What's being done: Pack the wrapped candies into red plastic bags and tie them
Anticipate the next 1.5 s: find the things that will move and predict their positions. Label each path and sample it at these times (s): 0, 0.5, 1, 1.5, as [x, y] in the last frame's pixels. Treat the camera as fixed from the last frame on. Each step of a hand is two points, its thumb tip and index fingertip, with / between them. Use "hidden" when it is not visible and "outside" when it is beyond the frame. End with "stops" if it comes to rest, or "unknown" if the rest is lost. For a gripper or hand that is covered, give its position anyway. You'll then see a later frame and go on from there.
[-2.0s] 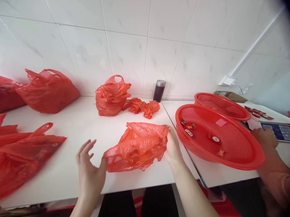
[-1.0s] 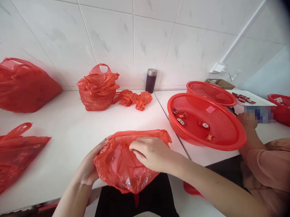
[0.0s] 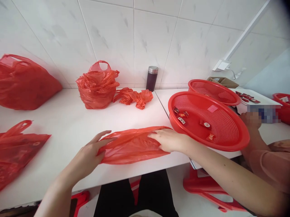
red plastic bag: [134, 146] [142, 153] [137, 148] [143, 152]
left hand: [106, 154]/[117, 139] [120, 163]/[120, 136] [119, 156]/[118, 136] [124, 157]/[124, 137]
right hand: [162, 147]/[148, 140] [172, 111]/[172, 105] [176, 114]/[176, 112] unknown

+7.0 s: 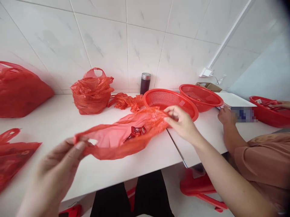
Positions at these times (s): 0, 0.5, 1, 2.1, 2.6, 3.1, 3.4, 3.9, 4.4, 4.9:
red plastic bag: [125, 137] [110, 128] [119, 143] [122, 150] [122, 151] [112, 132] [94, 140] [65, 122] [76, 122] [103, 119]
handful of wrapped candies: [137, 132] [130, 134] [122, 136] [129, 144] [129, 145] hidden hidden hidden hidden hidden
left hand: [86, 144]/[85, 142] [65, 89]/[68, 74] unknown
right hand: [163, 120]/[162, 115] [167, 92]/[167, 89] [148, 111]/[143, 110] [132, 144]/[133, 139] [134, 137]/[137, 135] [156, 79]/[157, 70] [143, 64]/[141, 56] [56, 42]/[45, 34] [89, 95]/[92, 98] [99, 89]/[91, 90]

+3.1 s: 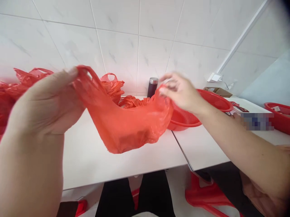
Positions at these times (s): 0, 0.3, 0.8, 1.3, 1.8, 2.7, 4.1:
red plastic bag: [127, 127] [115, 131] [99, 115] [101, 117] [118, 117] [120, 134] [125, 135]
left hand: [78, 74]/[83, 78] [71, 60]/[78, 66] unknown
right hand: [164, 85]/[165, 77] [154, 73]/[153, 67] [98, 60]/[92, 56] [112, 97]/[113, 99] [117, 92]/[110, 93] [144, 120]/[142, 121] [135, 122]/[135, 125]

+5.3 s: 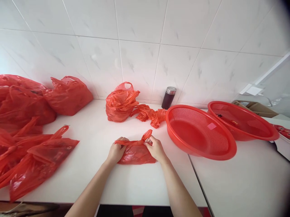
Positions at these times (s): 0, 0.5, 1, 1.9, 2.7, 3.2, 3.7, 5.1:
red plastic bag: [136, 153] [137, 152] [137, 151] [133, 155] [107, 212] outside hidden outside
left hand: [126, 145]/[130, 144] [133, 139]/[136, 143] [126, 140]/[128, 144] [131, 144]/[130, 147] unknown
right hand: [145, 142]/[146, 144] [145, 139]/[144, 142] [151, 135]/[148, 138] [155, 133]/[156, 132] [143, 140]/[143, 140] [139, 146]/[140, 144] outside/[30, 209] [49, 211]/[36, 202]

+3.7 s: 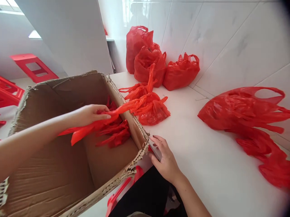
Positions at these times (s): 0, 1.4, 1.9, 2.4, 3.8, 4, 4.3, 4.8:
tied red bag of candies: [153, 112] [153, 112] [153, 112] [147, 102] hidden hidden [131, 138] [131, 138]
right hand: [154, 154]/[151, 139] [152, 148]/[151, 136] [149, 155]/[143, 141] [150, 155]/[144, 141] [152, 152]/[144, 141] stops

